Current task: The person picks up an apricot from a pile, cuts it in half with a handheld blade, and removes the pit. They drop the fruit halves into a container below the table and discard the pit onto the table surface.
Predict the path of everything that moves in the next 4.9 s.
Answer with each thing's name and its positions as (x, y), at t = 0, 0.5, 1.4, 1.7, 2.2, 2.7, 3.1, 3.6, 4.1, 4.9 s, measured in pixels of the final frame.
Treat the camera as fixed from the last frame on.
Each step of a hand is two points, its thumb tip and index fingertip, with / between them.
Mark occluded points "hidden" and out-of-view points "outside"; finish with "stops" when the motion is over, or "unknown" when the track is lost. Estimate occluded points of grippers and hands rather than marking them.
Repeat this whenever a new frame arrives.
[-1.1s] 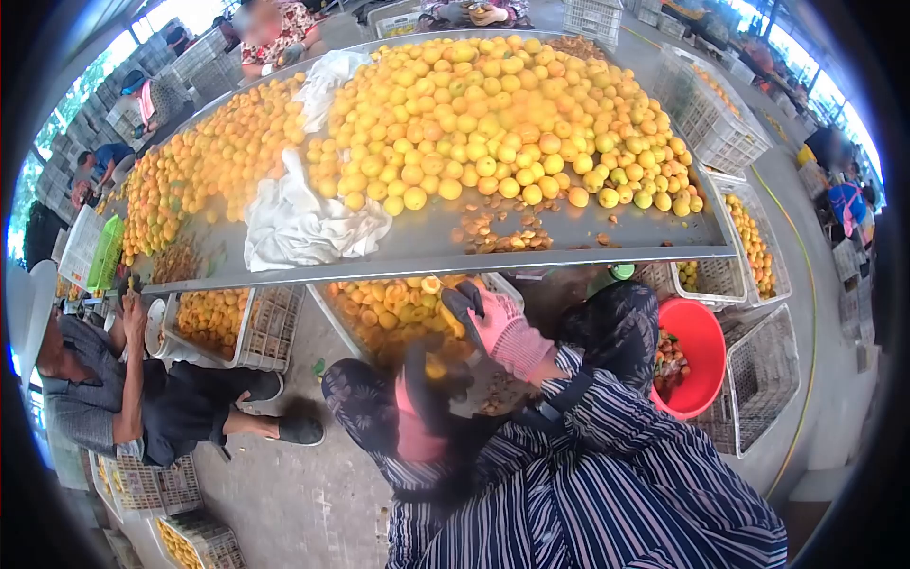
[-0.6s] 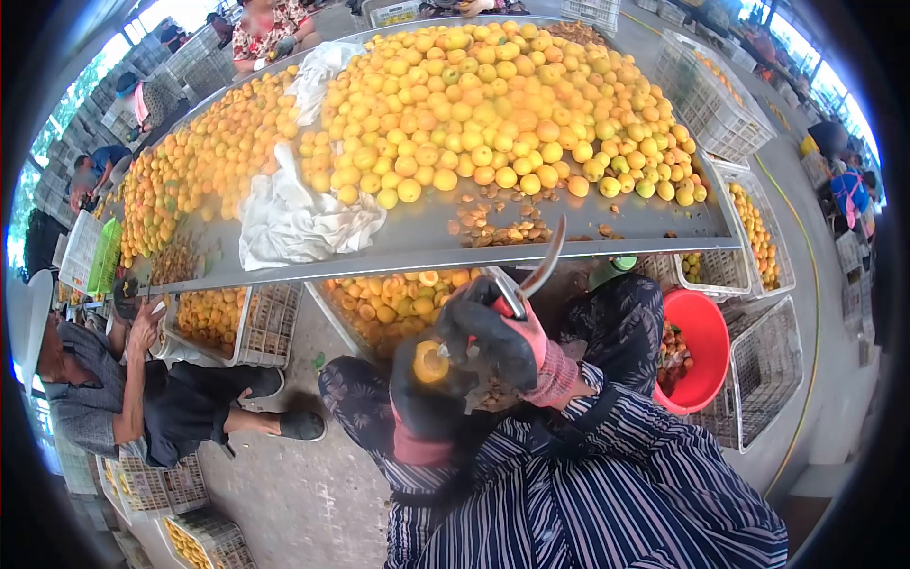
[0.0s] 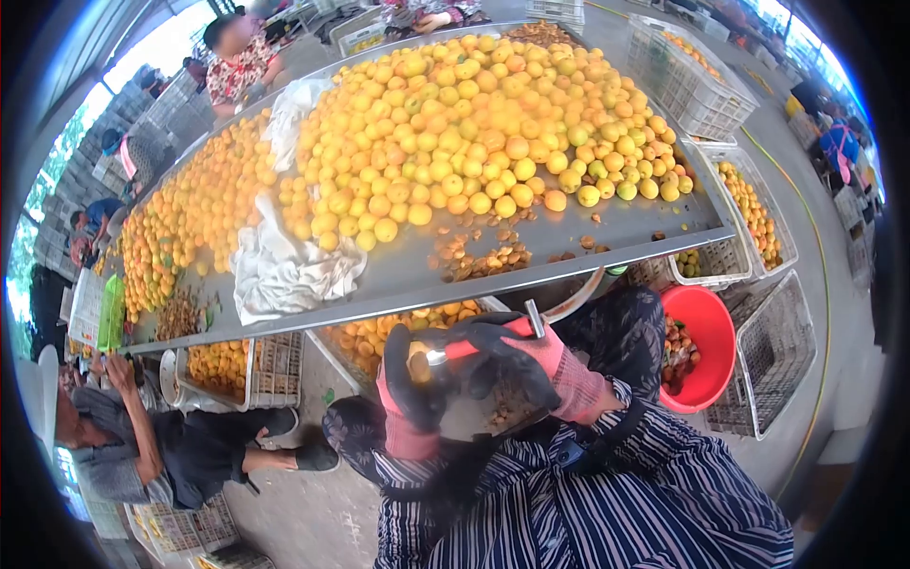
red-handled curved pitting knife: (491, 337) (518, 258) (554, 199) (557, 202) (504, 297) (492, 339) (452, 410) (443, 404) (441, 405) (423, 399)
yellow-orange apricot: (421, 366) (441, 328) (468, 275) hidden hidden hidden hidden hidden hidden hidden
orange apricot: (555, 201) (555, 201) hidden hidden (478, 303) (432, 378) (404, 394) (398, 396) (388, 395) (393, 390)
left hand: (433, 353)/(405, 324) (440, 217)/(442, 225) (472, 251)/(484, 267) (439, 349)/(426, 342) (461, 322)/(459, 300) (416, 387)/(420, 357) (383, 414)/(394, 366) (374, 413)/(388, 374) (361, 397)/(381, 365) (362, 394)/(388, 364)
right hand: (486, 337)/(468, 325) (495, 274)/(490, 233) (540, 204)/(548, 187) (559, 205)/(563, 193) (500, 323)/(477, 277) (504, 356)/(499, 314) (485, 430)/(452, 400) (471, 425)/(444, 395) (466, 430)/(443, 402) (437, 426)/(434, 392)

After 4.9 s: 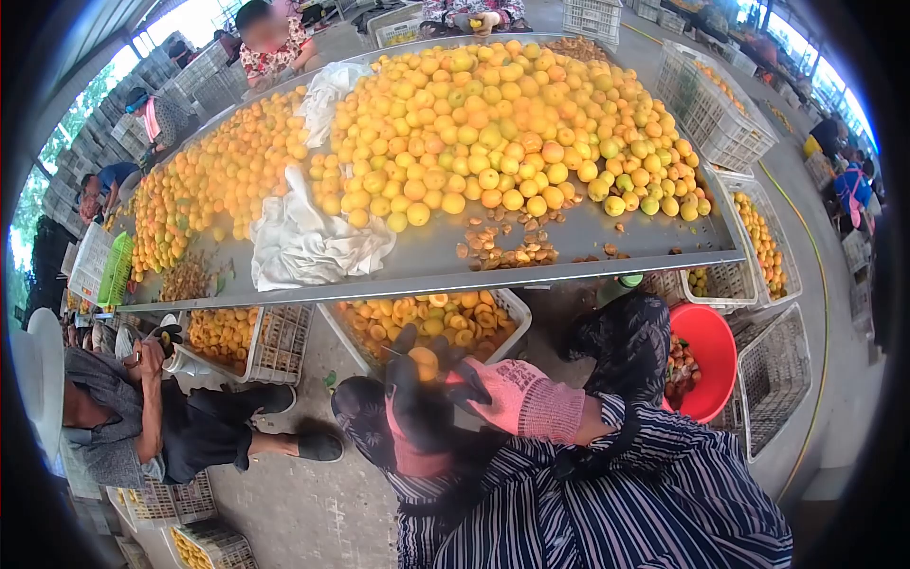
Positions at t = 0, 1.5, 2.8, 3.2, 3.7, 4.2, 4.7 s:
red-handled curved pitting knife: (452, 376) (465, 353) (497, 304) (529, 361) (535, 312) (550, 244) (559, 196)
orange apricot: (422, 364) (401, 377) (442, 386) (433, 383) (460, 327) (466, 242) hidden
left hand: (394, 363)/(421, 337) (375, 365)/(413, 355) (429, 374)/(446, 362) (449, 376)/(447, 354) (479, 326)/(456, 288) (451, 213)/(481, 227) (450, 322)/(448, 324)
right hand: (464, 403)/(463, 370) (470, 374)/(461, 345) (473, 325)/(461, 316) (495, 376)/(483, 348) (525, 312)/(502, 302) (520, 249)/(513, 230) (551, 203)/(560, 197)

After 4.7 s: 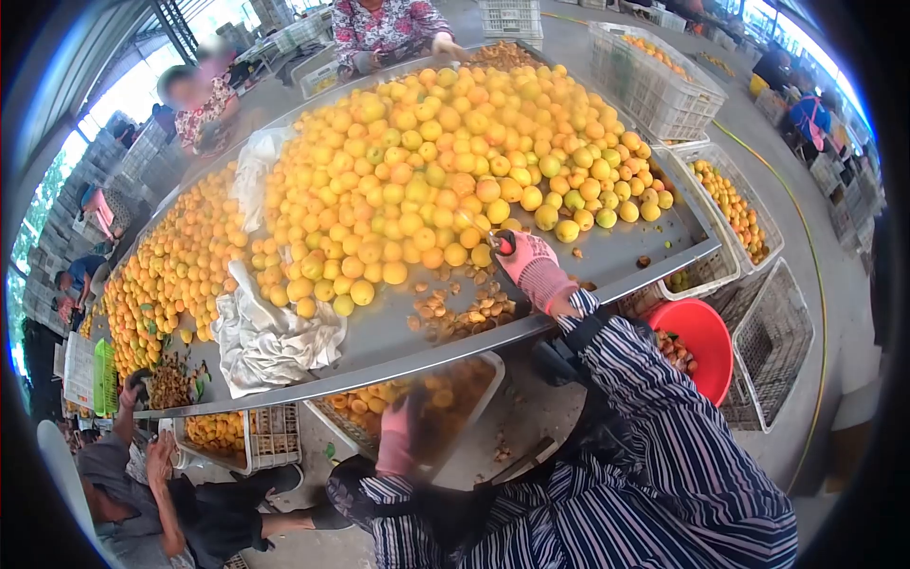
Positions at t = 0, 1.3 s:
red-handled curved pitting knife: (500, 243) (474, 405)
yellow apricot: (481, 256) (413, 446)
left hand: (419, 397)/(420, 395) (415, 473)/(391, 443)
right hand: (494, 254)/(503, 243) (491, 431)/(488, 398)

